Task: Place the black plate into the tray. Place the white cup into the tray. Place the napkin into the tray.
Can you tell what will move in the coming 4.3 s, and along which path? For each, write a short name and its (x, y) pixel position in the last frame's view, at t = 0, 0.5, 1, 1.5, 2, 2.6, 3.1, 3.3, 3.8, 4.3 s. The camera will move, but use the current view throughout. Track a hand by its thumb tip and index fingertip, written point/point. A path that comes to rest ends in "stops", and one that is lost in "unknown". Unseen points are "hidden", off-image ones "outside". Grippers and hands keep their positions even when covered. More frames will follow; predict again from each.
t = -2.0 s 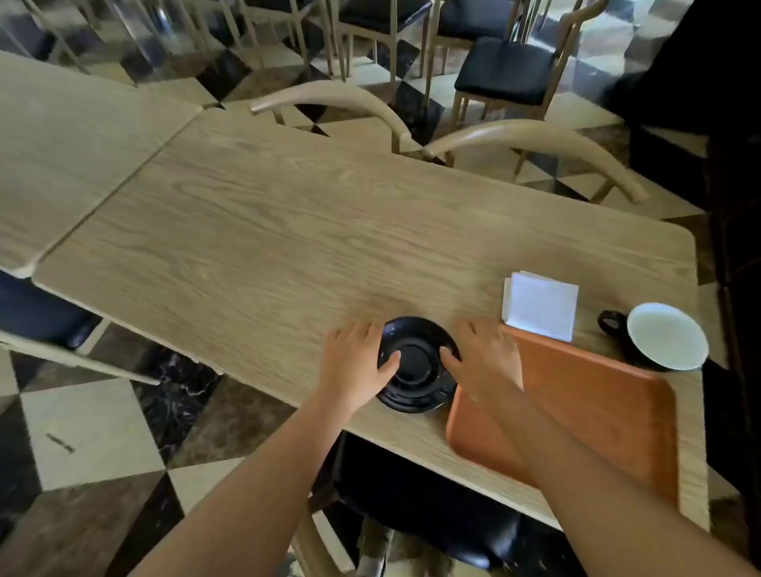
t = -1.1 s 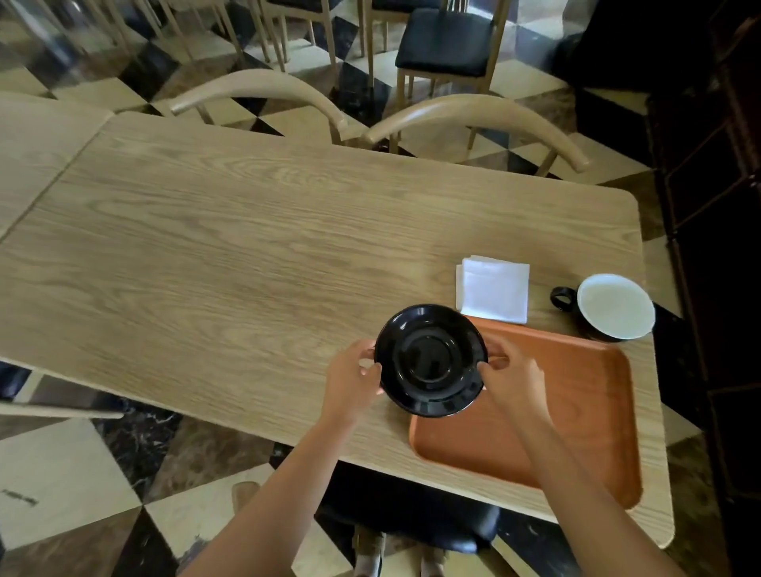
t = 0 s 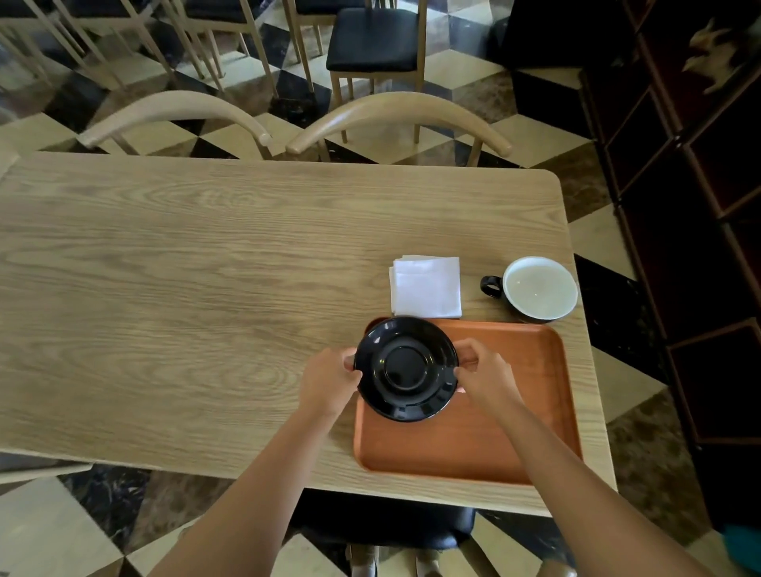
white cup with black exterior: (539, 290) (539, 290) (539, 290) (543, 311) (534, 343) (539, 342) stops
folded white napkin: (426, 287) (426, 287) (426, 287) (426, 287) (426, 287) (426, 287) (426, 287) (426, 287) (425, 285) (441, 271)
left hand: (354, 374)/(365, 347) (428, 325)/(428, 301) (508, 316)/(514, 283) (512, 340)/(513, 319) (513, 372)/(507, 353) (503, 378)/(515, 338) (411, 307)/(412, 279) (404, 300)/(404, 275) (405, 287)/(401, 286) (424, 271)/(432, 262)
right hand: (461, 373)/(446, 354) (517, 338)/(504, 318) (547, 325)/(549, 300) (559, 360)/(565, 337) (555, 388)/(562, 366) (569, 373)/(571, 362) (455, 304)/(453, 262) (445, 306)/(439, 274) (447, 303)/(436, 278) (466, 269)/(451, 250)

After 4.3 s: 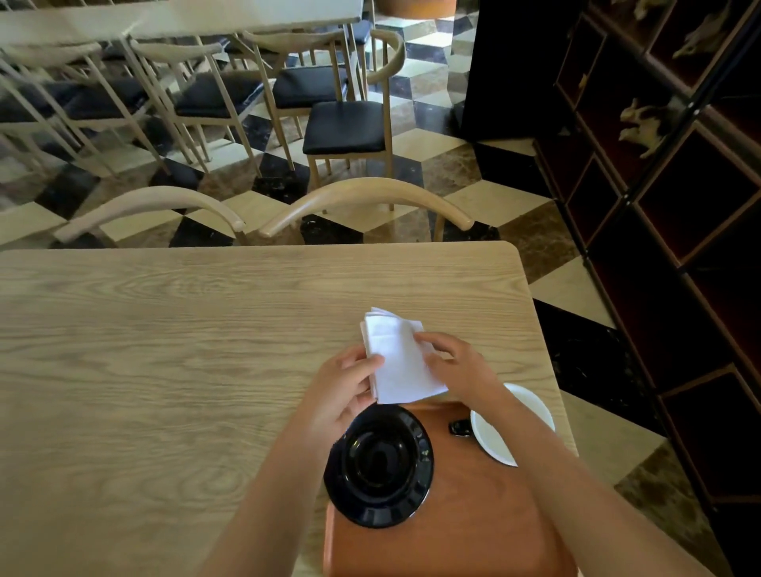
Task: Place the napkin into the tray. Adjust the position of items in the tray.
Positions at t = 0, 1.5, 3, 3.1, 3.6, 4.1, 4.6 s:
black saucer plate: (378, 464) (378, 464) (377, 463) (377, 465) (380, 487) stops
folded white napkin: (402, 358) (498, 533) stops
left hand: (384, 361)/(391, 350) (467, 574)/(468, 539) (362, 563)/(361, 504) (362, 564)/(362, 505) outside/(363, 534) (390, 556)/(382, 497) (494, 459)/(484, 420)
right hand: (428, 354)/(412, 334) outside/(534, 538) (411, 548)/(393, 492) (410, 550)/(393, 495) outside/(397, 525) (439, 546)/(429, 510) (516, 463)/(531, 403)

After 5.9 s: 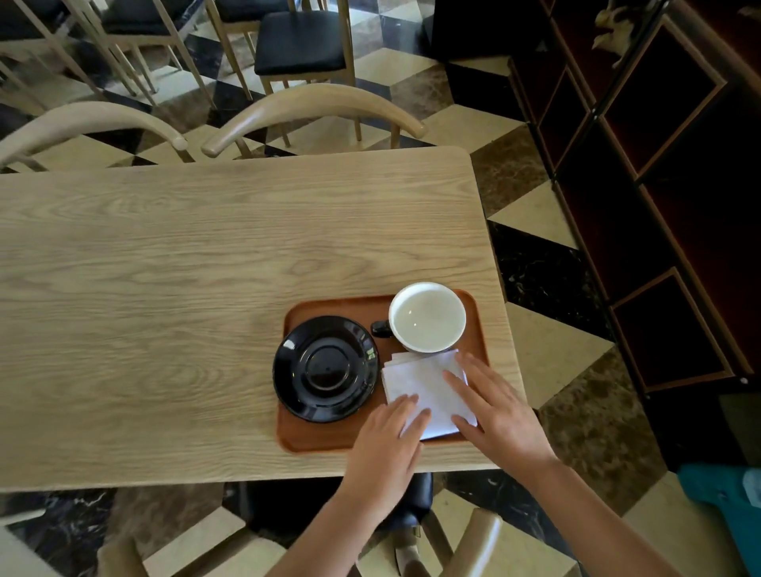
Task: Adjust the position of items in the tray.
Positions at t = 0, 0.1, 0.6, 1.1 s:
left hand: (423, 451)/(429, 418) (419, 461)/(427, 424) (408, 440)/(421, 421) (412, 449)/(421, 424)
right hand: (453, 419)/(447, 371) (450, 421)/(440, 373) (450, 434)/(448, 390) (453, 439)/(451, 397)

